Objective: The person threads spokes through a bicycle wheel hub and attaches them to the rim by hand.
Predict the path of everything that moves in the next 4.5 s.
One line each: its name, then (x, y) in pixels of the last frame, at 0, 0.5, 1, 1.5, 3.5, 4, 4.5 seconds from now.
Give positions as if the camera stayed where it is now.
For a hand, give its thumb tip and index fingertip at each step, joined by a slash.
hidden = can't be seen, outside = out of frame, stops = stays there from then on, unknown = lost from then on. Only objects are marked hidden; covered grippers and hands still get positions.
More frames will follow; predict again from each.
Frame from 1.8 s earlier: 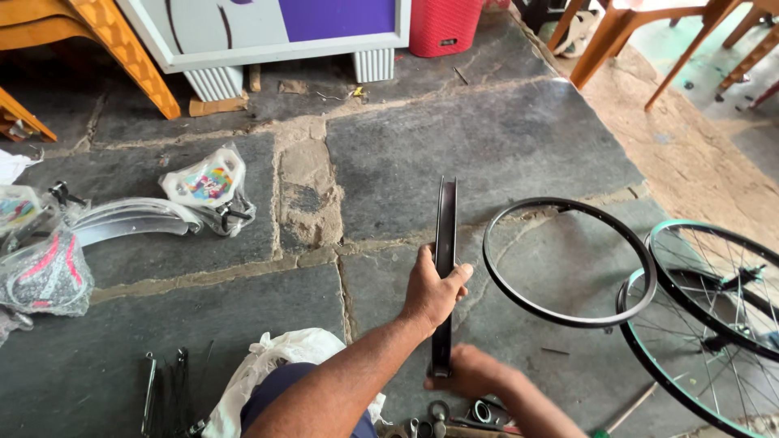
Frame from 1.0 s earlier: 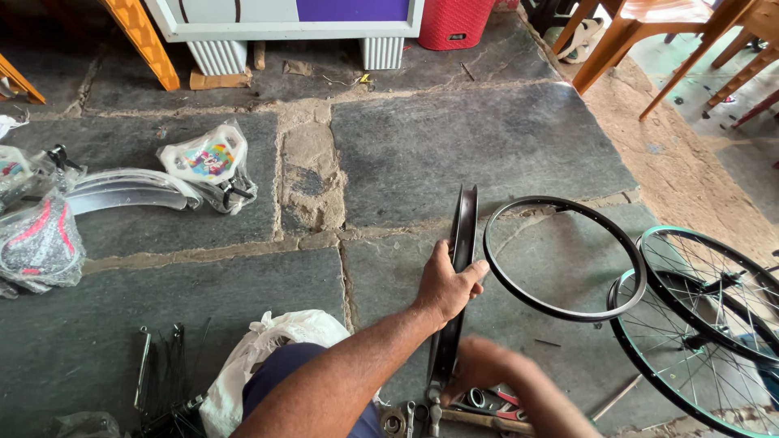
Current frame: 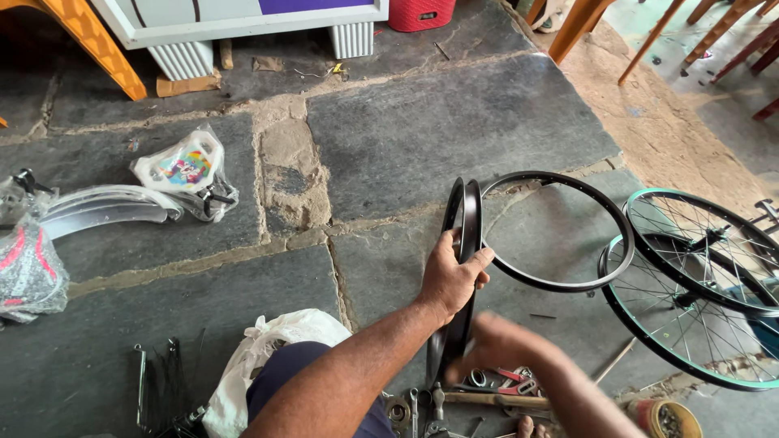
black bicycle rim: (456, 277) (455, 270) (458, 262) (453, 262) (448, 253) (439, 274) (432, 291)
black bicycle rim: (555, 231) (555, 231) (555, 231) (555, 231) (573, 209) (568, 175) (585, 172)
left hand: (490, 251)/(474, 236) (491, 255)/(475, 241) (482, 251)/(470, 237) (485, 251)/(472, 236) (454, 300)/(459, 289) unknown
right hand: (456, 379)/(451, 351) (449, 375)/(454, 354) (427, 368)/(442, 356) (430, 361)/(443, 342) (533, 297)/(534, 267) (542, 252)/(538, 245) (533, 302)/(541, 292)

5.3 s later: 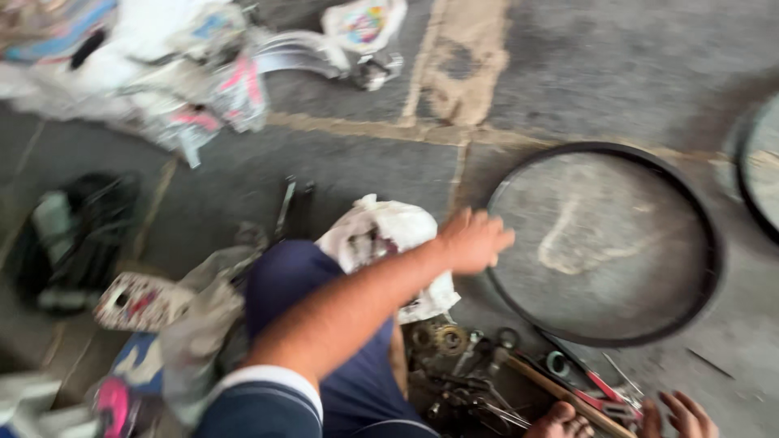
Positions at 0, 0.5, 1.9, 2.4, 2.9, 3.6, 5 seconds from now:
black wheel hub with spokes: hidden hidden (238, 216) (392, 146) (522, 218) (501, 204) (506, 200)
left hand: (489, 258)/(497, 242) (307, 170)/(290, 159) (244, 172)/(242, 175) (360, 33)/(378, 49) (572, 113)/(549, 156) (525, 51)/(527, 110) (547, 72)/(523, 125)

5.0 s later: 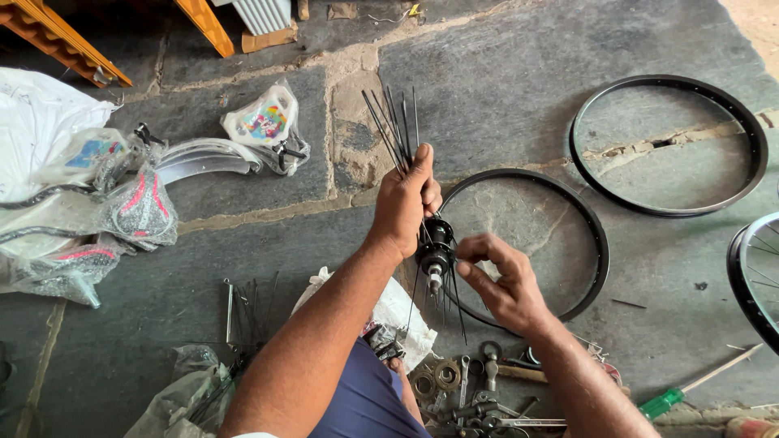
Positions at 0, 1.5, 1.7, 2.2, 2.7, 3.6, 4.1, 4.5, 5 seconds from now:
black wheel hub with spokes: (435, 247) (434, 247) (432, 251) (451, 264) (440, 254) (448, 263) (443, 267) (450, 287) (438, 268)
left hand: (427, 149)/(424, 188) (426, 153)/(424, 194) (434, 160)/(428, 200) (473, 219)/(454, 235) (437, 203)/(432, 221) (469, 188)/(463, 214) (467, 187)/(457, 217) (499, 219)/(496, 221) (444, 198)/(426, 231)
right hand: (458, 270)/(461, 259) (455, 262)/(462, 253) (473, 248)/(472, 242) (488, 246)/(505, 217) (452, 288)/(452, 276) (472, 255)/(479, 243) (492, 247)/(495, 246) (485, 244)/(516, 213) (465, 272)/(467, 261)

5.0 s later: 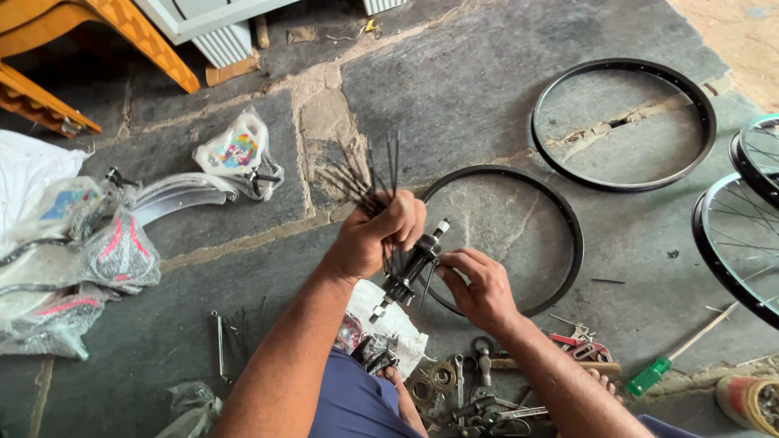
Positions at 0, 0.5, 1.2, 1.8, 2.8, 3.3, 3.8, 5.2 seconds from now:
black wheel hub with spokes: (411, 270) (406, 265) (459, 244) (483, 255) (469, 243) (485, 237) (494, 249) (494, 244)
left hand: (402, 202)/(393, 236) (385, 202)/(379, 236) (462, 145)/(458, 179) (476, 202)/(475, 213) (481, 279)/(468, 267) (490, 278)/(481, 258) (490, 290)/(487, 286) (473, 283)/(474, 273)
right hand: (441, 270)/(442, 260) (457, 254)/(457, 245) (492, 255)/(439, 255) (488, 295)/(498, 298) (462, 302)/(467, 286) (494, 313)/(503, 318) (495, 269)/(491, 271) (507, 256)/(508, 251)

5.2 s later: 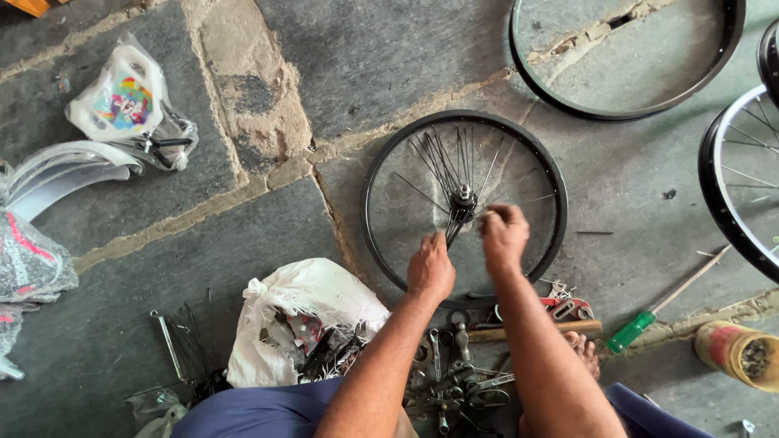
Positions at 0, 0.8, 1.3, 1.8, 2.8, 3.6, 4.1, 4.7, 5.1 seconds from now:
left hand: (441, 255)/(441, 241) (460, 238)/(462, 240) (468, 240)/(464, 236) (472, 240)/(465, 235) (465, 245)/(458, 240) (462, 247)/(447, 237) (480, 248)/(483, 253) (492, 250)/(482, 251) (489, 252)/(474, 246)
right hand: (479, 213)/(480, 205) (478, 195)/(484, 189) (474, 220)/(480, 209) (481, 224)/(485, 213) (478, 228)/(491, 211) (488, 271)/(486, 272) (484, 271)/(475, 269) (547, 266)/(581, 263) (558, 229)/(582, 221)

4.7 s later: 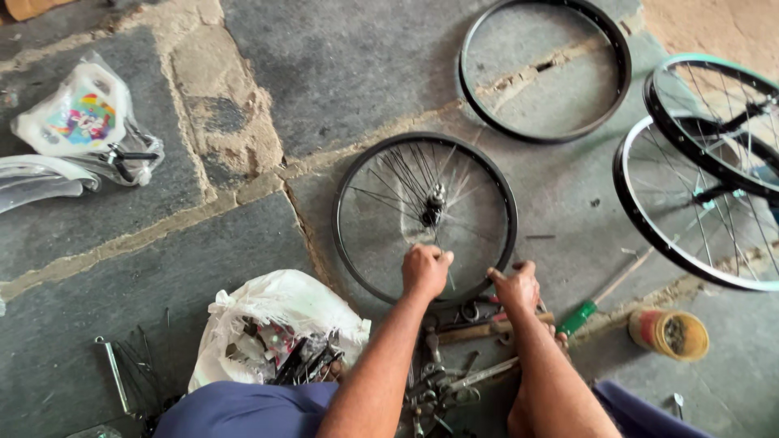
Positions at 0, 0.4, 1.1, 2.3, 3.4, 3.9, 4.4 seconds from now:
black bicycle rim: (425, 220) (431, 217) (442, 263) (444, 202) stops
left hand: (452, 254)/(443, 257) (449, 256)/(435, 253) (456, 258)/(439, 247) (457, 264)/(439, 264) (462, 271)/(442, 272) stops
right hand: (493, 273)/(519, 269) (503, 234)/(519, 229) (542, 238)/(538, 257) (518, 208)/(527, 223) stops

